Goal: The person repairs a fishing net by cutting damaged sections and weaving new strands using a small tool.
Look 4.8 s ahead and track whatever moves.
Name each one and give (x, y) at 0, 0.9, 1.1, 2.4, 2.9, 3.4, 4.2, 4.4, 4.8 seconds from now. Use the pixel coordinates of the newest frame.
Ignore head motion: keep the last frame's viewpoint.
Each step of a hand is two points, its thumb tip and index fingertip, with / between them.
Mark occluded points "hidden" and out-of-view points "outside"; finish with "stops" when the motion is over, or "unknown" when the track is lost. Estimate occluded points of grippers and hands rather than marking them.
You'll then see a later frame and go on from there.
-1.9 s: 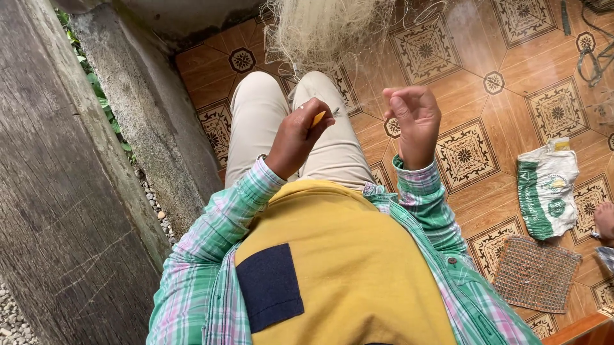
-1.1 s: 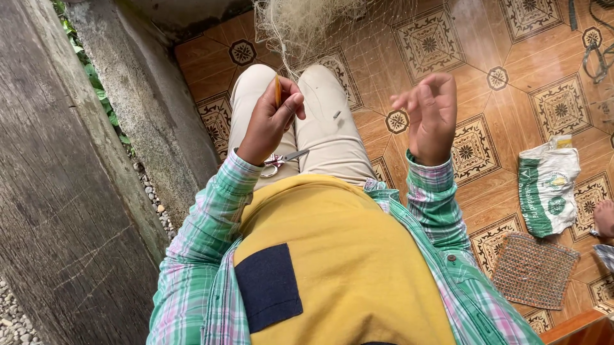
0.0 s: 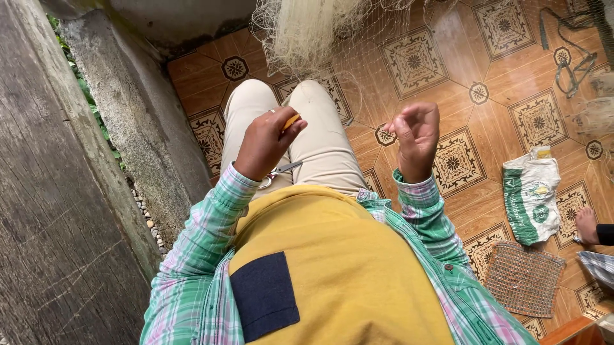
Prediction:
orange netting needle: (290, 122) (328, 187) (328, 187) (279, 129) (280, 133) (300, 158) (335, 189) stops
left hand: (305, 123)/(299, 124) (325, 193)/(312, 189) (323, 193)/(310, 188) (285, 136)/(275, 140) (290, 138)/(279, 143) (299, 166)/(290, 165) (326, 197)/(316, 194) stops
right hand: (398, 119)/(408, 113) (401, 108)/(412, 103) (396, 109)/(396, 112) (391, 119)/(394, 118) (393, 118)/(379, 102) (390, 117)/(375, 104) (364, 118)/(364, 110) (359, 118)/(362, 110) (357, 109)/(354, 110)

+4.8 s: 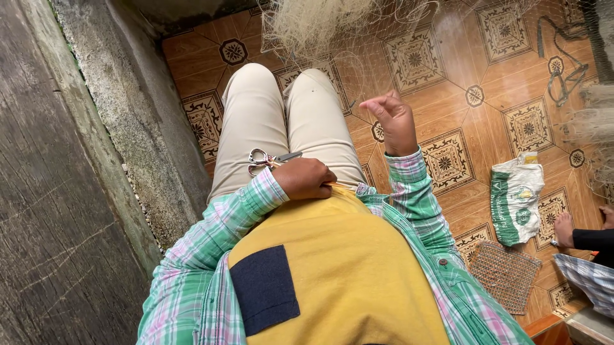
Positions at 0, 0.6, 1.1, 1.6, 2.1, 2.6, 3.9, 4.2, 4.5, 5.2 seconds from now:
orange netting needle: (337, 186) (337, 188) (323, 155) (302, 107) (327, 104) (324, 107) (313, 168) (300, 165) stops
metal scissors: (272, 160) (272, 160) (272, 160) (272, 160) (272, 160) (272, 160) (272, 160) (272, 160) (273, 155) (260, 70)
pale nylon fishing net: (326, 27) (327, 29) (329, 29) (337, 0) (329, 3) (325, 11) (314, 41) (311, 42) (313, 37) (319, 21)
left hand: (330, 191)/(319, 187) (331, 193)/(320, 189) (334, 165)/(331, 159) (330, 117)/(329, 105) (350, 115)/(347, 109) (341, 113)/(338, 111) (292, 176)/(307, 170) (260, 150)/(259, 146) (259, 150)/(262, 146) (242, 131)/(237, 110)
right hand: (365, 102)/(362, 103) (365, 112)/(366, 106) (377, 106)/(380, 104) (368, 111)/(370, 111) (352, 111)/(354, 109) (349, 112)/(348, 111) (331, 112)/(333, 111) (340, 111)/(340, 111) (346, 108)/(345, 108) (348, 106)/(347, 107)

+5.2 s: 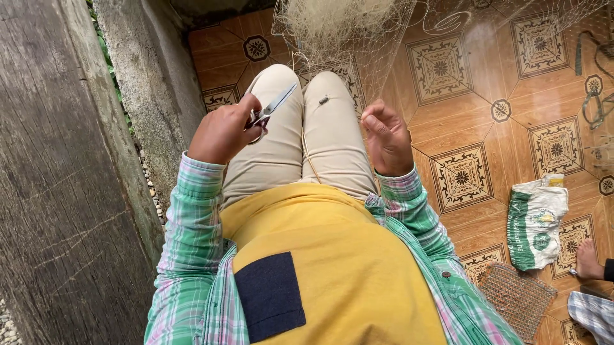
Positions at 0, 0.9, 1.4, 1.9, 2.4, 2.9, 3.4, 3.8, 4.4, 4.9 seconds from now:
metal scissors: (266, 113) (312, 136) (313, 137) (302, 135) (298, 136) (298, 138) (295, 137) (289, 138) (285, 138) (249, 143)
pale nylon fishing net: (345, 27) (329, 24) (332, 26) (330, 23) (327, 24) (327, 25) (329, 26) (326, 28) stops
left hand: (258, 131)/(254, 110) (313, 150)/(319, 122) (312, 149)/(322, 122) (306, 147)/(314, 120) (306, 143)/(320, 115) (311, 140)/(325, 120) (311, 138)/(324, 122) (310, 140)/(323, 124) (310, 140)/(326, 125) (265, 151)/(266, 133)
right hand: (366, 115)/(365, 116) (354, 126)/(353, 128) (349, 129)/(352, 129) (358, 128)/(359, 129) (350, 135)/(353, 134) (348, 132)/(353, 131) (346, 132)/(352, 129) (348, 133)/(352, 129) (350, 130)/(354, 128) (377, 109)/(377, 109)

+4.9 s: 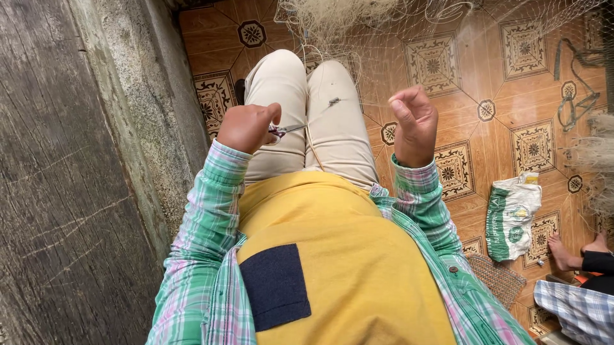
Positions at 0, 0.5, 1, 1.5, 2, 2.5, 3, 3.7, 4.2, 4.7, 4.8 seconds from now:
orange netting needle: (316, 156) (316, 156) (316, 156) (333, 133) (350, 109) (355, 77) (365, 64) (350, 99) (347, 99) (356, 106) (355, 104)
metal scissors: (282, 130) (300, 154) (299, 169) (346, 135) stops
pale nylon fishing net: (345, 19) (343, 29) (344, 29) (359, 4) (352, 9) (352, 9) (348, 13) (341, 23) (333, 26) (337, 26) (338, 26)
left hand: (270, 141)/(273, 122) (281, 162)/(287, 151) (299, 167)/(301, 166) (316, 140)/(315, 141) (335, 128)/(335, 121) (360, 106)/(359, 97) (363, 98)/(355, 90) (349, 117)/(343, 112) (350, 117)/(346, 113) (354, 124)/(351, 121) (353, 122)/(350, 118)
right hand: (394, 102)/(394, 102) (392, 97)/(392, 100) (389, 96)/(390, 98) (399, 100)/(399, 99) (414, 104)/(414, 101) (399, 117)/(399, 115) (394, 118)/(392, 117) (387, 111)/(393, 108) (394, 106)/(384, 114) (371, 110)/(380, 104) (371, 107)/(377, 106)

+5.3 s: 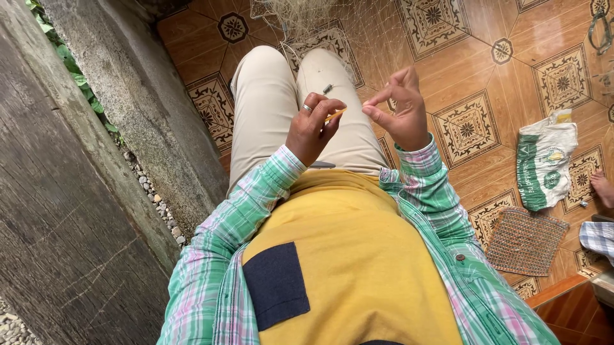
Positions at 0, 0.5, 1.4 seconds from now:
orange netting needle: (335, 114) (340, 122) (322, 99)
left hand: (340, 112)/(344, 106) (342, 118)/(348, 116) (331, 107)/(331, 93)

